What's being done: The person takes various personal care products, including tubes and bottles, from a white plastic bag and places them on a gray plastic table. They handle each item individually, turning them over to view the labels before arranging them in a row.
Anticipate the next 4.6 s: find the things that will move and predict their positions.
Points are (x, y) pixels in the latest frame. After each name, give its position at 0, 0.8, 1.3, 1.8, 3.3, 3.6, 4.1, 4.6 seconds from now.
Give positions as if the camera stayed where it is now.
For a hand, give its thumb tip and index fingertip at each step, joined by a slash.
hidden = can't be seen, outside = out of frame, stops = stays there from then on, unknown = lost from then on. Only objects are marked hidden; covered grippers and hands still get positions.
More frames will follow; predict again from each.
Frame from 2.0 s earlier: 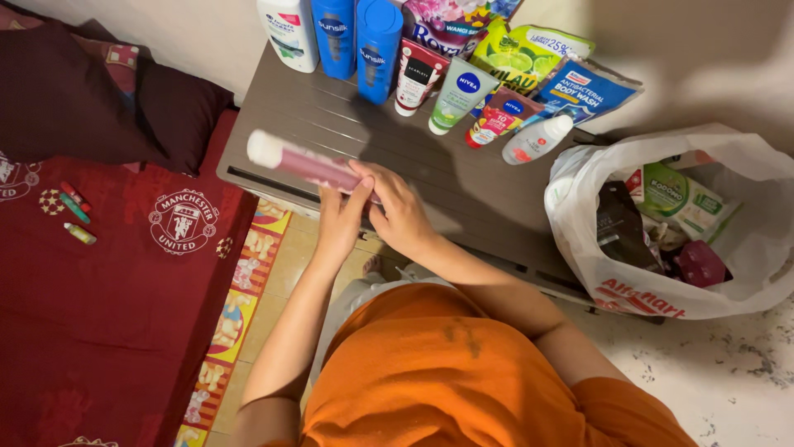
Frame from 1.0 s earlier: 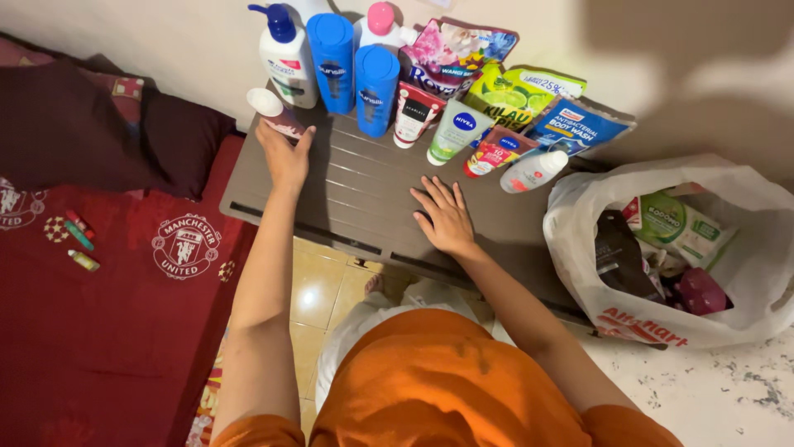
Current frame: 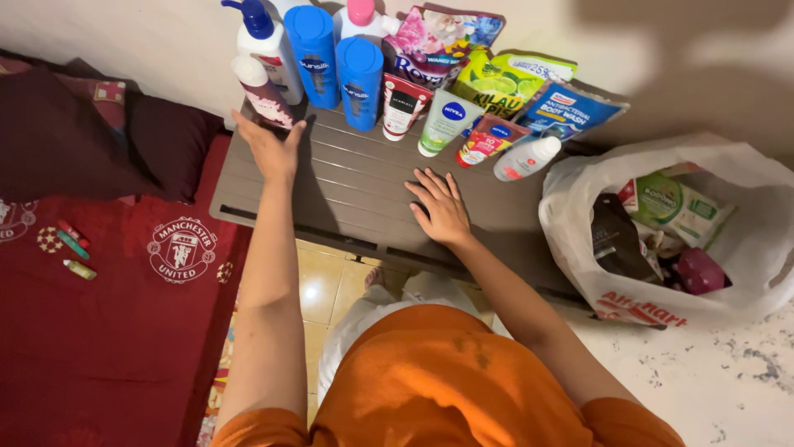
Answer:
mauve floral bottle with white cap: (264, 96) (289, 86) stops
white Vaseline lotion bottle with pink cap: hidden hidden hidden hidden (695, 257) (660, 237) (659, 241) (714, 264)
left hand: (305, 123)/(230, 110) (418, 203)/(392, 168) (525, 223)/(524, 188) (539, 223)/(543, 193) (655, 238)/(672, 257) (617, 223)/(632, 222) (644, 239)/(651, 241) (691, 292)/(683, 257)
right hand: (413, 208)/(409, 185) (475, 214)/(468, 202) (693, 189)/(712, 174) (716, 159)/(731, 155) (757, 210)/outside (644, 269)/(685, 217) (723, 280)/(786, 243) (755, 253)/(787, 220)

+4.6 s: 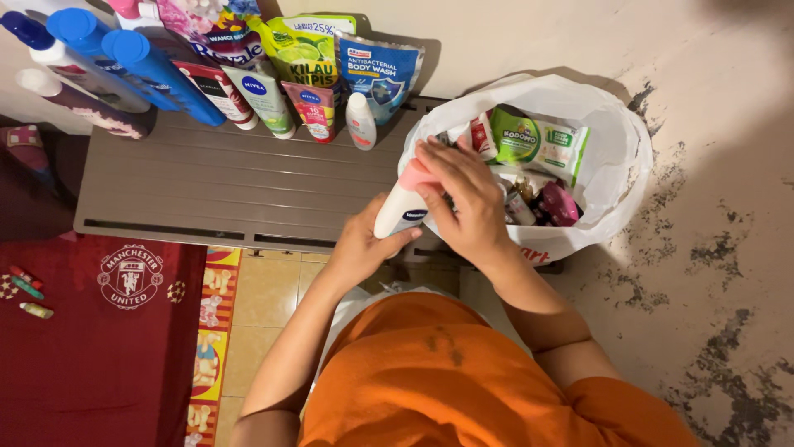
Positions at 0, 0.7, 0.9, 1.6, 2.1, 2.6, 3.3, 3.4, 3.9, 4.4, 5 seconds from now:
white Vaseline lotion bottle with pink cap: (408, 202) (335, 178) (294, 160) (239, 183) (258, 186) (293, 205) (300, 211) (298, 211) (303, 209) (308, 210) (304, 228)
left hand: (416, 235)/(411, 202) (324, 178)/(345, 173) (277, 164)/(301, 156) (201, 196)/(268, 152) (228, 177)/(277, 145) (246, 183)/(312, 177) (255, 186)/(326, 190) (251, 185)/(321, 185) (259, 186)/(322, 191) (264, 188)/(326, 187) (278, 183)/(315, 201)
right hand: (421, 184)/(423, 146) (331, 209)/(341, 152) (311, 241)/(299, 197) (365, 201)/(397, 227) (373, 188)/(367, 175) (303, 237)/(280, 190) (324, 181)/(319, 139) (348, 165)/(344, 139) (291, 276)/(269, 239) (295, 270)/(275, 218) (300, 252)/(296, 187)

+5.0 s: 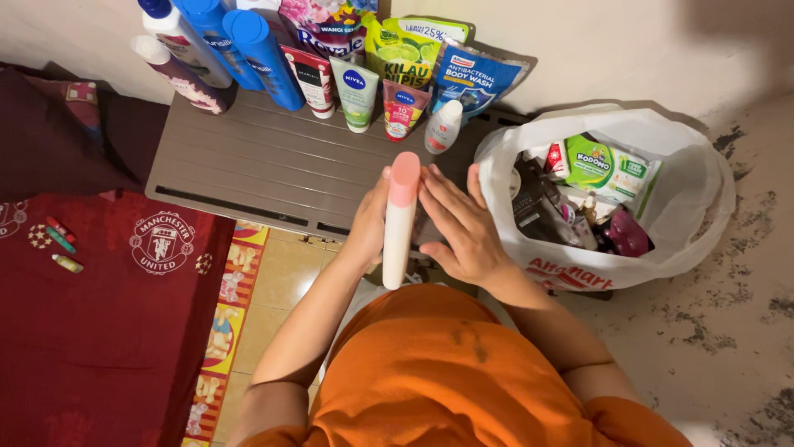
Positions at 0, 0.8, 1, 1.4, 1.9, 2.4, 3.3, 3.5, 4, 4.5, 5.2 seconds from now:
white Vaseline lotion bottle with pink cap: (399, 221) (397, 201) (401, 203) (404, 201) (404, 198) (403, 200) (393, 208) (392, 207) (366, 182) (365, 184) (379, 218)
left hand: (383, 172)/(413, 195) (385, 168)/(396, 158) (395, 179)/(402, 163) (377, 170)/(402, 162) (422, 216)/(421, 177) (414, 212)/(415, 173) (351, 170)/(404, 168) (350, 171)/(395, 161) (332, 152)/(386, 157) (328, 155)/(385, 159) (359, 176)/(395, 185)
right hand: (418, 249)/(422, 183) (408, 270)/(391, 246) (438, 210)/(433, 171) (404, 259)/(388, 224) (420, 256)/(417, 197) (410, 267)/(401, 205) (402, 226)/(412, 156) (378, 248)/(376, 184) (388, 307)/(363, 258) (383, 298)/(358, 250) (401, 229)/(391, 180)

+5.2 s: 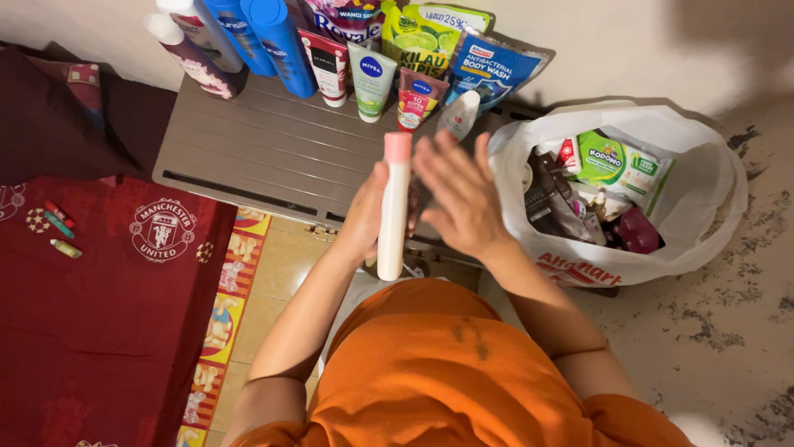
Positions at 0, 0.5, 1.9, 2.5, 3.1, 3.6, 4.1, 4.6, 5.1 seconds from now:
white Vaseline lotion bottle with pink cap: (395, 207) (394, 202) (317, 194) (316, 188) (301, 153) (273, 116) (284, 133) (282, 133) (309, 159)
left hand: (377, 164)/(411, 175) (377, 164)/(402, 167) (298, 162)/(319, 149) (288, 155)/(314, 139) (285, 146)/(291, 120) (252, 151)/(288, 126) (243, 148)/(294, 135) (232, 147)/(294, 137) (258, 161)/(315, 151)
right hand: (421, 218)/(411, 168) (409, 210)/(397, 166) (334, 196)/(335, 151) (316, 216)/(303, 177) (321, 210)/(331, 158) (292, 217)/(276, 193) (305, 212)/(304, 164) (305, 217)/(305, 170) (325, 176)/(338, 113)

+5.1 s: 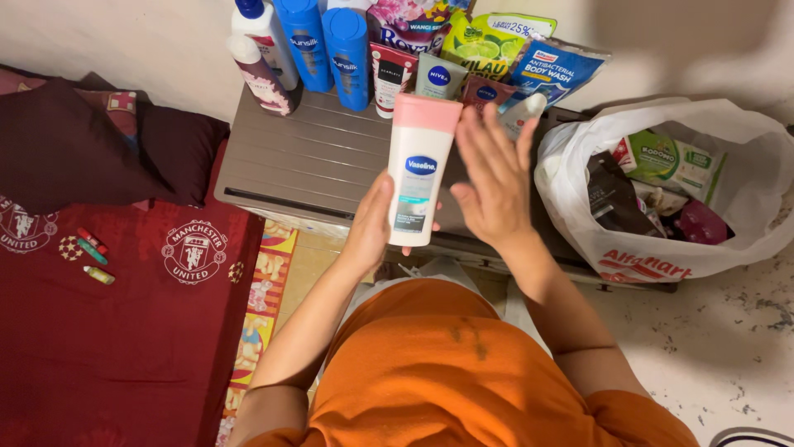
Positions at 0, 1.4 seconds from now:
left hand: (377, 176)/(416, 165) (418, 204)/(414, 181)
right hand: (451, 187)/(460, 126) (453, 216)/(449, 157)

